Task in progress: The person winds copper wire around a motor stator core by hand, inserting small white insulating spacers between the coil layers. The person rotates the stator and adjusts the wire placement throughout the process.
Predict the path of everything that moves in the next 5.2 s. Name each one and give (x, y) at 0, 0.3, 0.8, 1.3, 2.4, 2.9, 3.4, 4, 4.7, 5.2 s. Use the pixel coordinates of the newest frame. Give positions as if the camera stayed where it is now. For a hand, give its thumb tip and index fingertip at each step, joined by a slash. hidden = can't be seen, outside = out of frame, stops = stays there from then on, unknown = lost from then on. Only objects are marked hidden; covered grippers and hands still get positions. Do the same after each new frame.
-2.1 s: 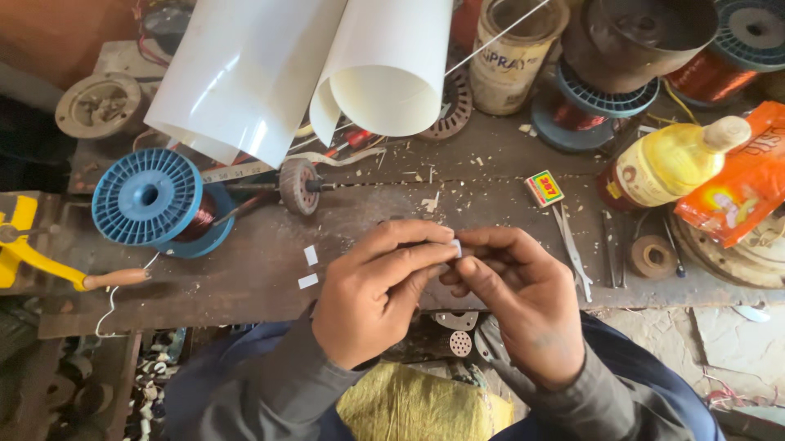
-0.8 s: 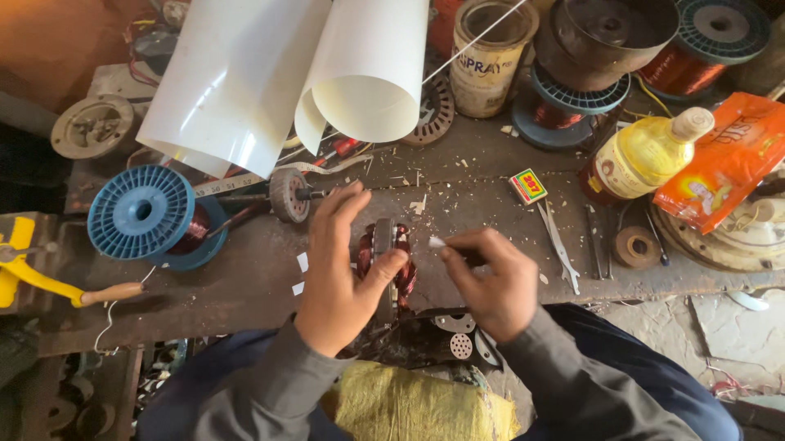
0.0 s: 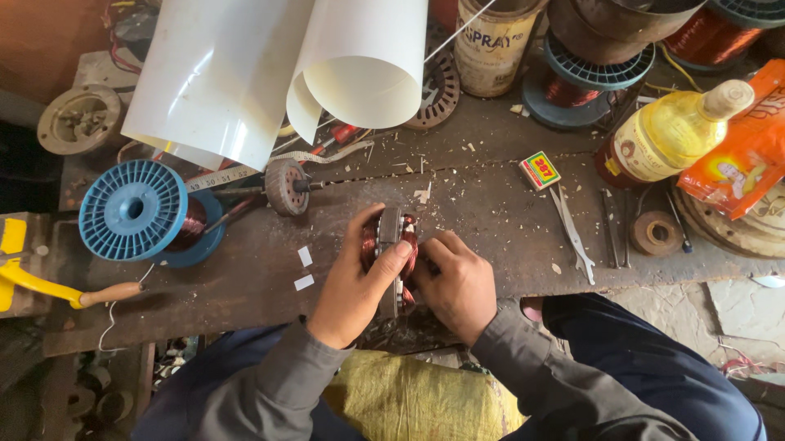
motor stator with copper windings: (389, 260) (390, 260) (385, 265) (385, 271) (386, 282) (390, 277) (386, 282) (386, 276) (385, 275) (375, 276)
left hand: (401, 250)/(385, 209) (398, 252)/(388, 208) (389, 256)/(386, 214) (355, 237)/(377, 216) (385, 253)/(389, 224) (364, 267)/(369, 255) (382, 288)/(384, 273) (379, 289)/(383, 271) (391, 288)/(391, 266) (366, 278)/(377, 234)
right hand: (414, 259)/(422, 251) (419, 257)/(417, 246) (415, 256)/(422, 250) (414, 258)/(418, 252) (415, 257)/(422, 248) (424, 287)/(425, 263) (413, 291)/(411, 261) (418, 292)/(415, 271) (415, 283)/(408, 260) (418, 287)/(406, 263)

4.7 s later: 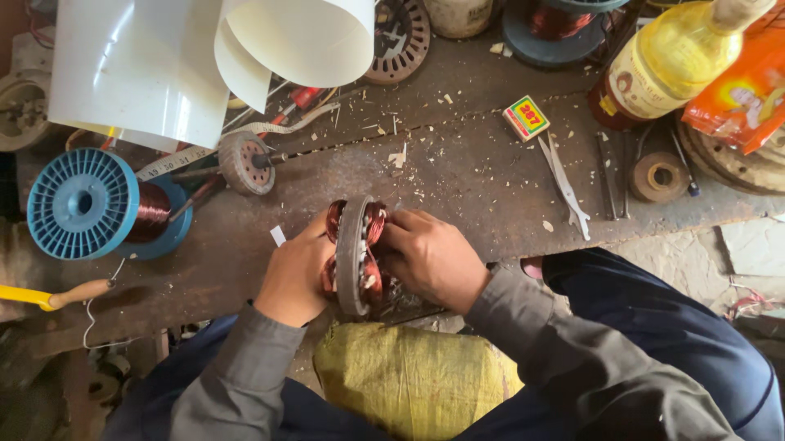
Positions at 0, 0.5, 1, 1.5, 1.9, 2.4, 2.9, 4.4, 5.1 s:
motor stator with copper windings: (355, 255) (344, 257) (355, 259) (357, 261) (351, 267) (357, 261) (359, 252) (371, 259) (365, 257)
left hand: (362, 269)/(361, 245) (333, 261)/(338, 211) (344, 263)/(357, 239) (354, 285)/(361, 247) (361, 288)/(364, 247) (358, 266)/(362, 233) (349, 266)/(363, 234) (378, 306)/(374, 247) (368, 298)/(372, 247)
right hand: (387, 261)/(376, 236) (392, 264)/(377, 239) (403, 273)/(382, 242) (391, 275)/(385, 249) (400, 270)/(383, 249) (387, 275)/(384, 248) (393, 266)/(393, 256) (404, 281)/(395, 255) (419, 268)/(402, 252)

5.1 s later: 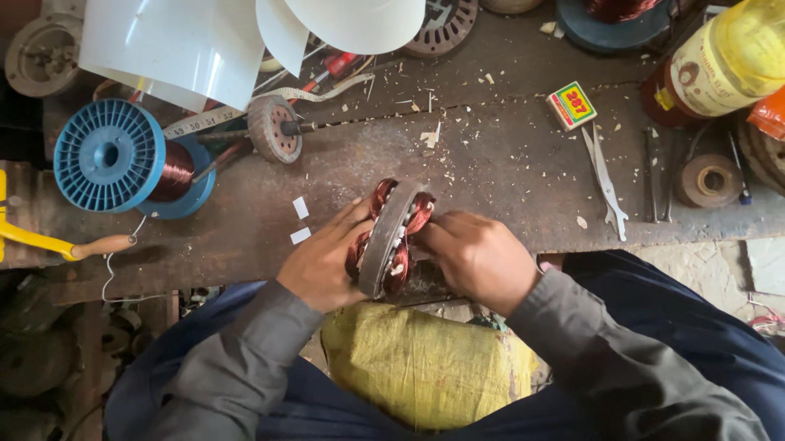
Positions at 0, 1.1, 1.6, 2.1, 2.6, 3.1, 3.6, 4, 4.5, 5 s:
motor stator with copper windings: (388, 238) (387, 231) (395, 233) (391, 236) (395, 237) (386, 228) (386, 240) (389, 236) (384, 228) (365, 246)
left hand: (386, 279)/(396, 228) (390, 272)/(382, 216) (390, 271)/(389, 215) (385, 270)/(387, 225) (387, 272)/(386, 219) (383, 287)/(376, 235) (285, 224)/(273, 190) (298, 218)/(280, 190) (295, 209)/(287, 205) (306, 216)/(292, 204)
right hand: (442, 255)/(425, 236) (420, 259)/(417, 237) (418, 262)/(412, 240) (421, 259)/(417, 243) (426, 261)/(413, 242) (428, 263)/(413, 251) (418, 260)/(416, 246) (418, 254)/(417, 241) (422, 251)/(412, 222) (432, 245)/(428, 233)

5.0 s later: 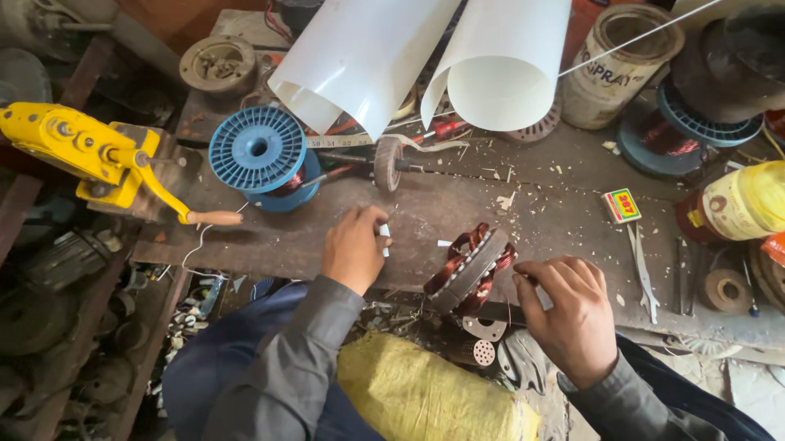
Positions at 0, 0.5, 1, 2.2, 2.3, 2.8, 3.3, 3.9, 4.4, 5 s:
motor stator with copper windings: (469, 269) (469, 269) (469, 269) (477, 268) (475, 266) (474, 271) (455, 261) (460, 260) (491, 256) (484, 310)
small white insulating spacer: (384, 230) (389, 231) (511, 330) hidden hidden hidden hidden hidden hidden hidden
left hand: (390, 239)/(383, 226) (397, 238)/(389, 214) (509, 339)/(515, 313) (485, 281)/(464, 219) (482, 280)/(469, 226) (484, 276)/(465, 221) (443, 249)/(454, 228) (455, 252)/(463, 221) (445, 236)/(430, 211) (465, 261)/(478, 239)
right hand: (520, 281)/(520, 270) (536, 289)/(538, 279) (522, 352)/(537, 313) (486, 299)/(496, 295) (485, 298)/(495, 296) (482, 299)/(487, 288) (477, 287)/(480, 278) (493, 307)/(477, 276) (544, 234)/(506, 250) (429, 360)/(479, 334)

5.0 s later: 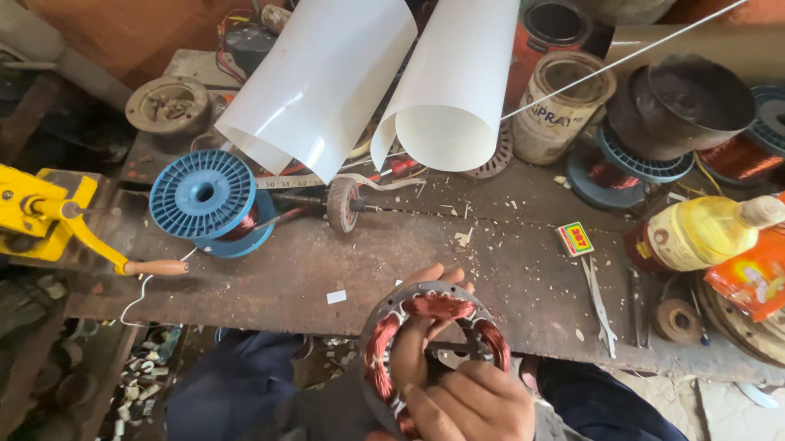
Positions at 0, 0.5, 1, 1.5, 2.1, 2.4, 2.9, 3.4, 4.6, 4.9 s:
motor stator with copper windings: (435, 355) (503, 321) (526, 311) (491, 319) (458, 327) (457, 344) (447, 339) (432, 339) (471, 278) (502, 278)
left hand: (420, 303)/(433, 279) (459, 318)/(459, 266) (466, 303)/(461, 262) (452, 282)/(459, 253) (396, 315)/(448, 259) (451, 338)/(455, 280) (441, 334)/(447, 285) (418, 326)/(436, 282) (408, 276)/(441, 253) (449, 290)/(449, 261)
right hand: (376, 416)/(425, 386) (603, 293)/(548, 309) (637, 294)/(573, 311) (553, 328)/(523, 322) (484, 309)/(503, 257) (482, 320)/(482, 284) (471, 305)/(465, 284) (465, 308)/(456, 295) (540, 273)/(506, 278) (605, 254)/(554, 276)

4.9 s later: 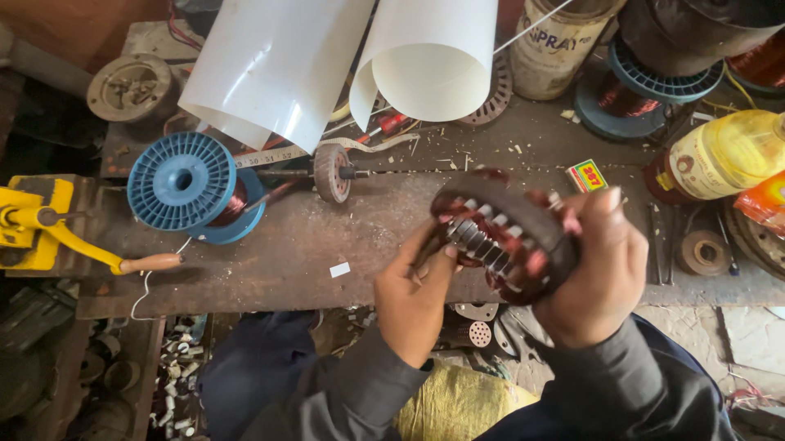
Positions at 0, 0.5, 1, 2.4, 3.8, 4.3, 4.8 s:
motor stator with copper windings: (505, 236) (509, 250) (522, 261) (518, 264) (478, 254) (445, 249) (457, 271)
left hand: (449, 254)/(447, 222) (459, 262)/(454, 234) (479, 276)/(467, 226) (479, 272)/(485, 243) (392, 229)/(388, 207) (407, 223)/(408, 206) (491, 219)/(502, 216)
right hand: (624, 199)/(564, 229) (613, 220)/(560, 241) (639, 251)/(563, 275) (617, 248)/(556, 273) (455, 313)/(467, 259) (438, 307)/(435, 273) (517, 192)/(515, 184)

